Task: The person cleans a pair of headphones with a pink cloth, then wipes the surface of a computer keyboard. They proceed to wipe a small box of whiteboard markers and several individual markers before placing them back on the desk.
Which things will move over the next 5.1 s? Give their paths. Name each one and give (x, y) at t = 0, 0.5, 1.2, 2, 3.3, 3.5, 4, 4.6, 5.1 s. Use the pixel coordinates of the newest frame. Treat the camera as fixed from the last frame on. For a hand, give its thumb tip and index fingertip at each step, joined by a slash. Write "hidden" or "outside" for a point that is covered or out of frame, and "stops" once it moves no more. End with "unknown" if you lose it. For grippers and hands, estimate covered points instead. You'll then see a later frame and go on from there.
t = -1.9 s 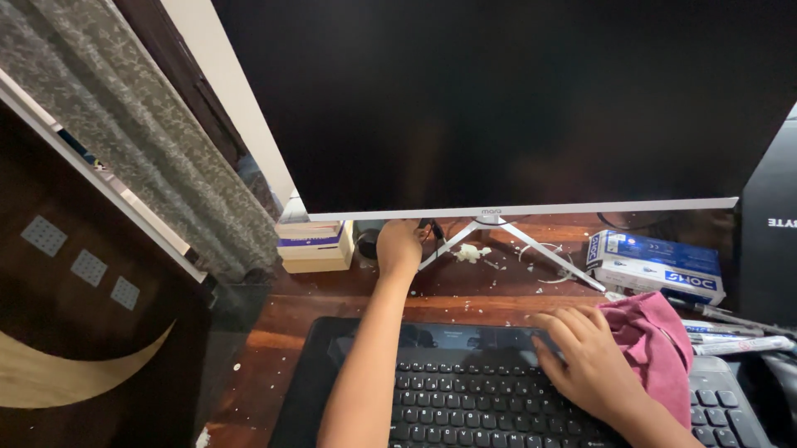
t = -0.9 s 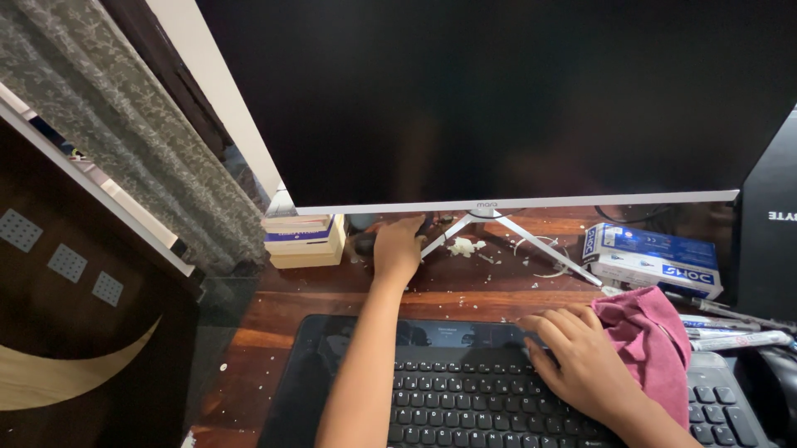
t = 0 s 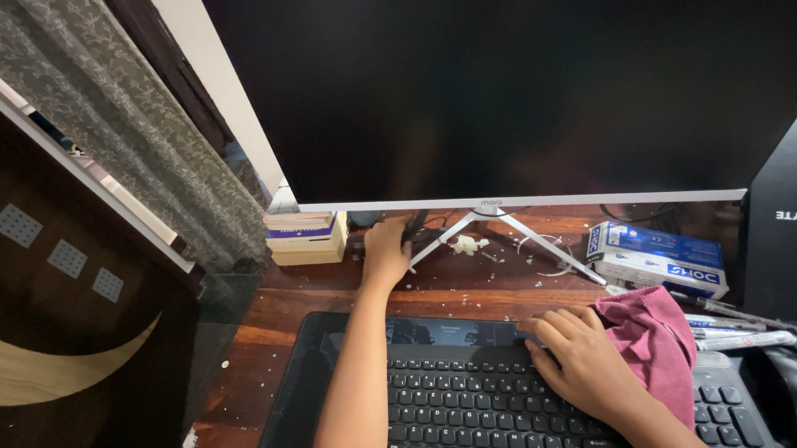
black headphones: (406, 229) (385, 226) (406, 230) (399, 244) (391, 239) stops
pink cloth: (654, 340) (654, 340) (654, 340) (654, 340) (643, 395) (642, 391) (623, 412) (627, 373) (632, 385)
left hand: (406, 241)/(409, 216) (382, 233)/(377, 210) (409, 243)/(406, 215) (405, 266)/(419, 257) (395, 304)/(399, 294) (389, 305)/(394, 299) (399, 311)/(405, 305) stops
right hand: (530, 349)/(527, 330) (530, 351)/(530, 337) (532, 352)/(532, 340) (534, 359)/(527, 340) (610, 327)/(617, 307) (620, 329)/(629, 311) (562, 340)/(559, 328) (543, 357)/(533, 345) (516, 381)/(506, 367)

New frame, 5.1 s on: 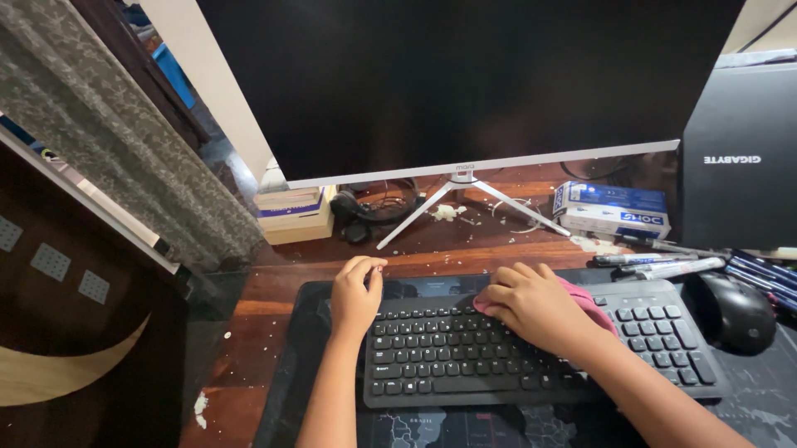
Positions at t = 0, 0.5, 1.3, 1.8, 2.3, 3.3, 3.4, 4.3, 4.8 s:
pink cloth: (582, 304) (576, 303) (467, 324) (586, 324) (648, 331) (693, 342) (663, 338) (544, 326) (635, 341)
left hand: (377, 268)/(381, 262) (379, 269)/(384, 264) (380, 260)/(385, 254) (393, 271)/(389, 264) (393, 271)/(389, 267) (391, 270)/(390, 267) (391, 270)/(390, 268) (386, 264)/(390, 264) (382, 262)/(388, 261)
right hand: (486, 313)/(477, 303) (487, 316)/(472, 310) (380, 334)/(371, 324) (496, 322)/(476, 314) (550, 322)/(527, 310) (604, 319)/(581, 306) (565, 322)/(545, 309) (465, 328)/(453, 318) (537, 327)/(521, 312)

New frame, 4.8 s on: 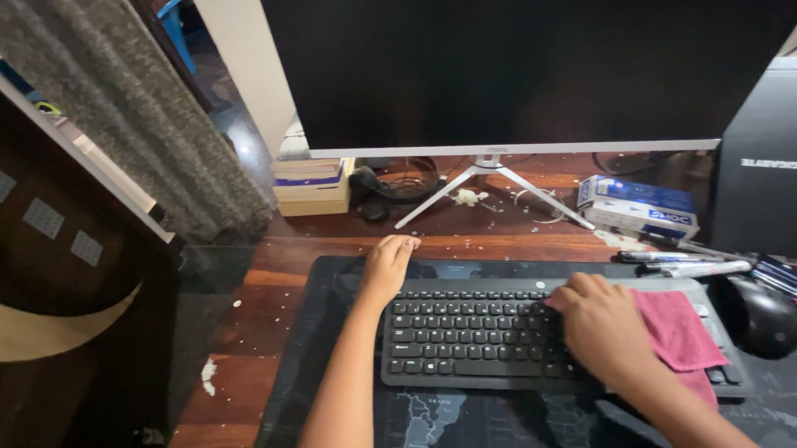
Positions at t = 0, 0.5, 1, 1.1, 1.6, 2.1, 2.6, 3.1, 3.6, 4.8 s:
pink cloth: (673, 333) (477, 310) (593, 312) (638, 313) (684, 328) (668, 329) (599, 331) (485, 318) (565, 318) (624, 342)
right hand: (569, 315)/(552, 300) (388, 314)/(384, 307) (508, 313)/(486, 303) (545, 303)/(531, 299) (587, 331)/(575, 317) (563, 321)/(559, 316) (492, 323)/(490, 316) (384, 318)/(386, 310) (480, 329)/(474, 323) (518, 341)/(521, 330)

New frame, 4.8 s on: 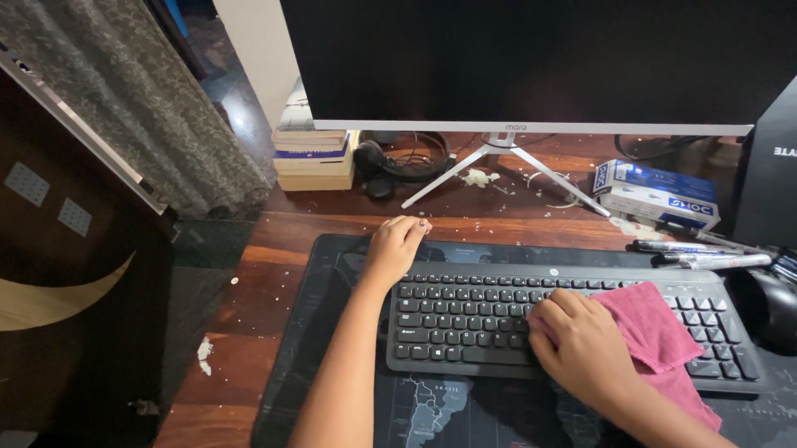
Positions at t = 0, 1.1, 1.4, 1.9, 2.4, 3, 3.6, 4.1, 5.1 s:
pink cloth: (648, 332) (545, 313) (627, 319) (660, 336) (517, 317) (550, 320) (582, 304) (503, 296) (602, 304)
right hand: (534, 328)/(538, 317) (441, 330)/(451, 326) (539, 326)/(533, 317) (554, 341)/(551, 334) (416, 343)/(414, 335) (476, 358)/(463, 343) (528, 324)/(510, 310) (445, 334)/(435, 288) (587, 288)/(571, 267)

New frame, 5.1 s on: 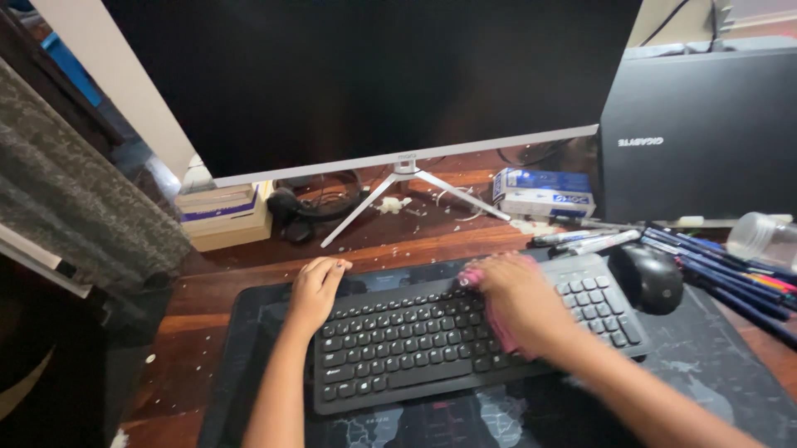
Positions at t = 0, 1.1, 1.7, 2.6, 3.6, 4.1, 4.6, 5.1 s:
pink cloth: (501, 305) (616, 229) (610, 230) (517, 250) (554, 250) (471, 292) (514, 290) (468, 311)
blue and white marker box: (544, 194) (544, 194) (561, 188) (507, 225) (511, 240) (449, 233) (483, 241) (454, 222)
left hand: (340, 265)/(344, 266) (522, 237)/(503, 188) (538, 224)/(517, 168) (487, 272)/(470, 217) (504, 282)/(472, 214) (442, 233)/(454, 227) (486, 249)/(515, 246) (417, 236)/(469, 229)
right hand: (486, 293)/(470, 276) (688, 169)/(659, 172) (664, 175)/(635, 183) (493, 290)/(488, 269) (573, 196)/(579, 196) (484, 296)/(480, 275) (516, 253)/(506, 201) (468, 322)/(462, 253)

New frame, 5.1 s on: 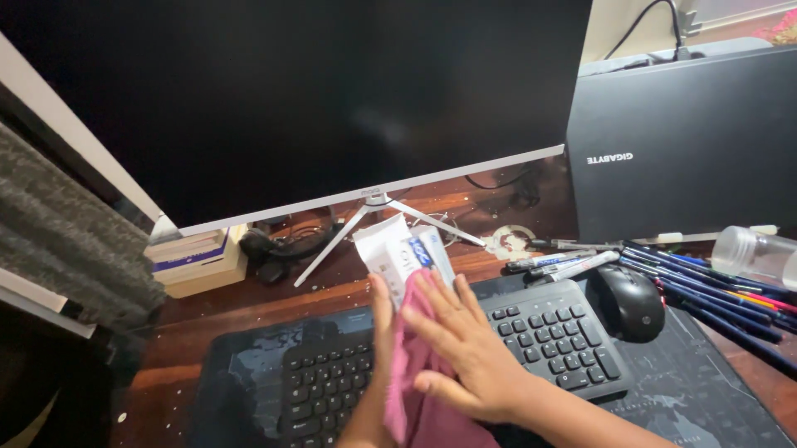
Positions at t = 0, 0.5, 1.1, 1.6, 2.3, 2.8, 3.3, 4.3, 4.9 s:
pink cloth: (417, 367) (500, 334) (460, 346) (471, 338) (514, 288) (516, 283) (509, 276) (520, 270) (490, 279)
blue and white marker box: (405, 268) (448, 298) (418, 274) (418, 273) (474, 281) (473, 280) (441, 262) (414, 261) (419, 276)
left hand: (371, 283)/(429, 269) (431, 297)/(470, 279) (416, 286)/(384, 243) (403, 287)/(377, 250) (488, 332)/(459, 259) (471, 326)/(450, 264) (425, 304)/(429, 259) (403, 290)/(422, 260) (419, 296)/(441, 275)
right hand: (419, 378)/(409, 304) (484, 281)/(492, 225) (448, 309)/(458, 251) (464, 311)/(465, 277) (523, 243)/(509, 226) (529, 237)/(508, 222) (513, 247)/(497, 242) (545, 224)/(535, 218) (488, 270)/(480, 255)

